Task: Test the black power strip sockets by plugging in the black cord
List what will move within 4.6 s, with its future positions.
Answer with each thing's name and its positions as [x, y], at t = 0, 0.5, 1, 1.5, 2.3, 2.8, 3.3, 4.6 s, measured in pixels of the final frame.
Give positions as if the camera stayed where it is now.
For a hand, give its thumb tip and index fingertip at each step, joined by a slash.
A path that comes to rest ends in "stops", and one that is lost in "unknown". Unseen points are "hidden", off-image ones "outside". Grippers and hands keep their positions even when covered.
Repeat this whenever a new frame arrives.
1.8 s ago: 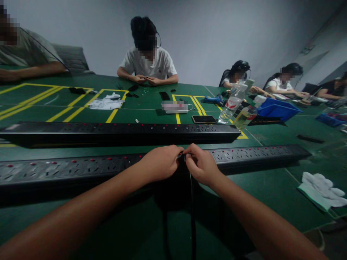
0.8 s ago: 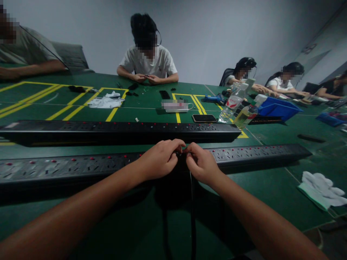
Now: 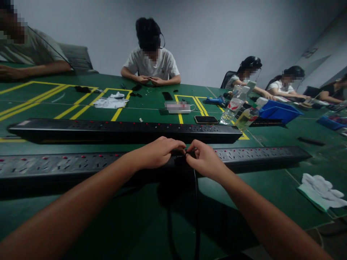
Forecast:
black power cord with plug: [185, 155] [181, 148] [176, 150] [175, 152] [193, 160] [193, 160] [193, 160] [197, 161]
long black power strip: [179, 162] [179, 162] [179, 162] [179, 162] [177, 162] [188, 164] stops
left hand: [174, 153]/[187, 150] [168, 146]/[183, 135] [170, 147]/[181, 139] [170, 148]/[182, 139] [170, 151]/[182, 146] [175, 171]/[184, 150] [175, 174]/[187, 152] [184, 174]/[195, 155]
right hand: [188, 156]/[189, 154] [178, 154]/[178, 152] [175, 153]/[175, 152] [174, 156]/[175, 154] [187, 169]/[191, 150] [202, 170]/[202, 150] [199, 172]/[199, 151] [199, 157]/[201, 157]

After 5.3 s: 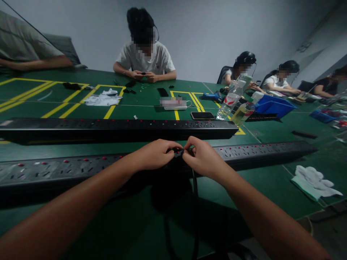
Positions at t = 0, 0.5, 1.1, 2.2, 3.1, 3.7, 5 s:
black power cord with plug: [183, 154] [180, 152] [176, 150] [179, 155] [180, 155] [180, 156] [175, 152]
left hand: [175, 152]/[186, 150] [172, 152]/[184, 151] [172, 154]/[182, 154] [174, 152]/[183, 152] [175, 152]/[183, 151] [178, 153]/[182, 152] [173, 153]/[179, 147]
right hand: [184, 153]/[185, 152] [183, 151]/[184, 150] [179, 151]/[180, 151] [185, 154]/[181, 153] [186, 154]/[180, 153] [185, 155]/[180, 153] [171, 152]/[171, 147]

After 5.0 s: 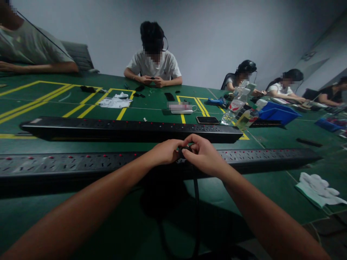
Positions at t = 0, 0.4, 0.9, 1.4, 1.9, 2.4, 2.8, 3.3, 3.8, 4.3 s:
black power cord with plug: [184, 152] [181, 152] [179, 152] [179, 152] [183, 158] [183, 158] [183, 158] [183, 158] [201, 159] [200, 159]
long black power strip: [187, 162] [187, 162] [187, 162] [187, 162] [185, 161] [188, 162] [194, 161] [199, 162] stops
left hand: [181, 153]/[187, 148] [175, 146]/[177, 146] [173, 150]/[175, 148] [173, 149]/[174, 149] [175, 145]/[178, 146] [175, 148]/[178, 150] [178, 149]/[180, 150] [184, 153]/[187, 153] [192, 161]/[198, 155] [192, 162]/[198, 155]
right hand: [183, 151]/[182, 146] [178, 154]/[179, 153] [178, 153]/[179, 153] [176, 153]/[176, 153] [191, 167]/[188, 147] [195, 171]/[193, 150] [197, 168]/[194, 148] [205, 169]/[200, 153] [199, 157]/[199, 155] [199, 156]/[200, 156]

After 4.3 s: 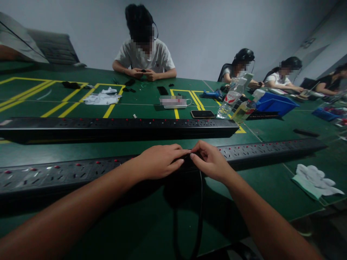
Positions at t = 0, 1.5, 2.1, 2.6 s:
black power cord with plug: [192, 158] [192, 159] [190, 160] [203, 134]
long black power strip: [192, 160] [192, 161] [187, 160] [183, 160]
left hand: [184, 161]/[191, 153] [180, 175]/[189, 154] [178, 171]/[190, 151] [181, 167]/[189, 149]
right hand: [191, 155]/[192, 155] [189, 155]/[192, 154] [191, 154]/[193, 153] [202, 135]/[204, 132]

